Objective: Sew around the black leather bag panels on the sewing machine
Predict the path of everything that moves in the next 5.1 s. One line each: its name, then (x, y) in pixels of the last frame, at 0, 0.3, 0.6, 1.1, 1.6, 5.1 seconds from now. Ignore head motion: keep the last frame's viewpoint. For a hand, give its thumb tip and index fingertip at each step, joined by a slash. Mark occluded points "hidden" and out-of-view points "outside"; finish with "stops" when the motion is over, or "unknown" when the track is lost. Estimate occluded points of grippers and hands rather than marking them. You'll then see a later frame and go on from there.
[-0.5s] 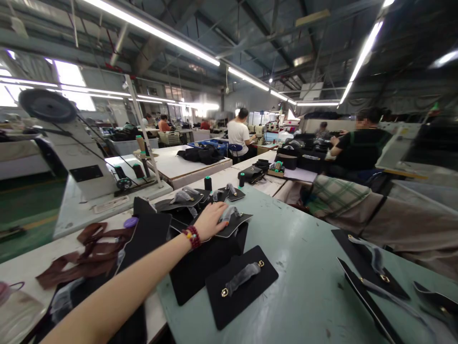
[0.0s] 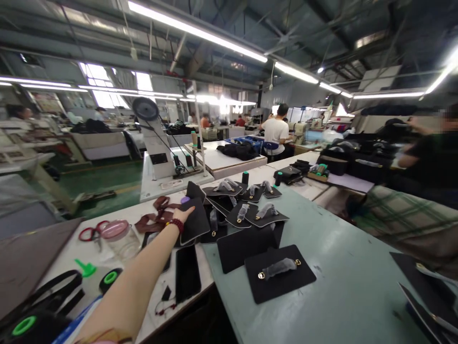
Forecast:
black leather panel with wrapped handle: (224, 226) (241, 239) (269, 260) outside outside outside

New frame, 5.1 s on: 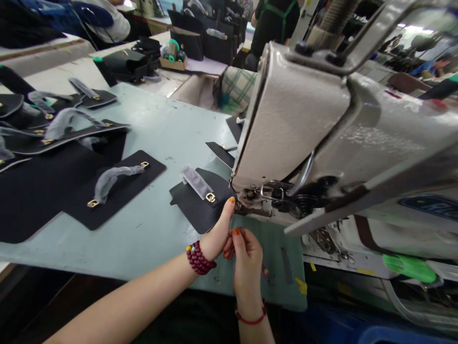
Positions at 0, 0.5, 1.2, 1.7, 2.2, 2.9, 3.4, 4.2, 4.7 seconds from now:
black leather panel with wrapped handle: (202, 197) (199, 206) (196, 203) (193, 215) (194, 217) (198, 214) stops
black leather panel with wrapped handle: (222, 154) (222, 154) (222, 154) (222, 154) (222, 154) (222, 154) (186, 135) (233, 103) hidden
pink thread snips: (266, 271) (266, 271) (266, 271) hidden hidden (262, 254) (214, 233) (252, 264) (269, 259)
right hand: (234, 229)/(229, 246) (242, 228)/(237, 243) (231, 209)/(231, 231) (234, 211)/(234, 229) (236, 208)/(233, 224) (264, 261)/(261, 255) (222, 237)/(211, 241) (257, 264)/(256, 260) (233, 221)/(228, 238)

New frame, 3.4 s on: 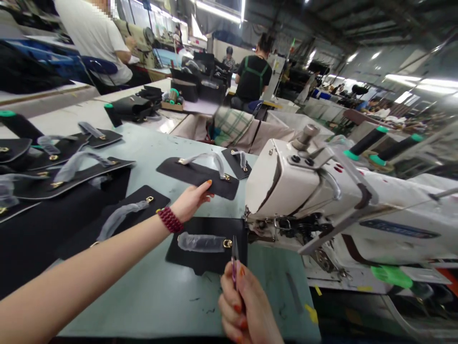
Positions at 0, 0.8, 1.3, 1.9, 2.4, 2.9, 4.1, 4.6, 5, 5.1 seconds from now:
black leather panel with wrapped handle: (206, 246) (206, 246) (208, 245) (202, 242) (203, 236) (205, 232) (203, 232) (206, 225) (206, 225) (211, 223)
black leather panel with wrapped handle: (199, 176) (238, 152) hidden hidden hidden hidden hidden hidden hidden hidden
pink thread snips: (235, 263) (262, 296) (279, 286) stops
left hand: (216, 181)/(217, 193) (234, 182)/(238, 178) (223, 252)/(229, 221) (228, 241)/(229, 225) (232, 236)/(230, 226) (234, 232)/(234, 230) (235, 237)/(232, 229) unknown
right hand: (241, 267)/(227, 273) (267, 294)/(264, 290) (242, 250)/(238, 269) (244, 246)/(238, 268) (242, 251)/(236, 267) (242, 247)/(235, 267) (242, 249)/(238, 272) (244, 238)/(241, 262) (243, 232)/(238, 251) (243, 233)/(239, 252)

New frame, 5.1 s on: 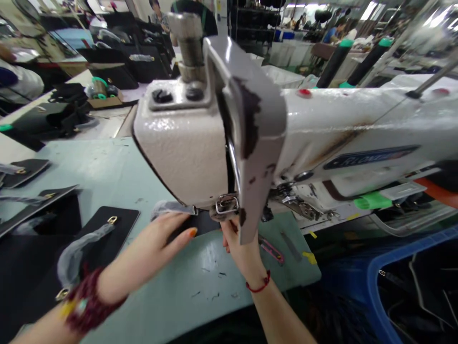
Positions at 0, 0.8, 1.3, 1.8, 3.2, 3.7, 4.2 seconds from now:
black leather panel with wrapped handle: (182, 220) (174, 229) (176, 231) (173, 229) (185, 254) (178, 261) (206, 284)
left hand: (192, 235)/(195, 227) (215, 225)/(215, 234) (219, 218)/(221, 228) (218, 209)/(211, 227) (216, 235)/(220, 253) unknown
right hand: (221, 216)/(224, 236) (224, 222)/(223, 237) (222, 217)/(222, 234) (222, 227)/(220, 241) (230, 230)/(225, 243) (206, 222)/(203, 238) (218, 225)/(226, 243)

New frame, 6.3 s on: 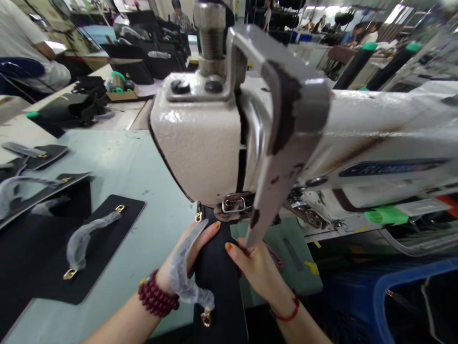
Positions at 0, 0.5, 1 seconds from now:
black leather panel with wrapped handle: (217, 275) (218, 265) (216, 258)
right hand: (228, 244)/(242, 261) (226, 228)/(236, 246) (225, 227)/(234, 244)

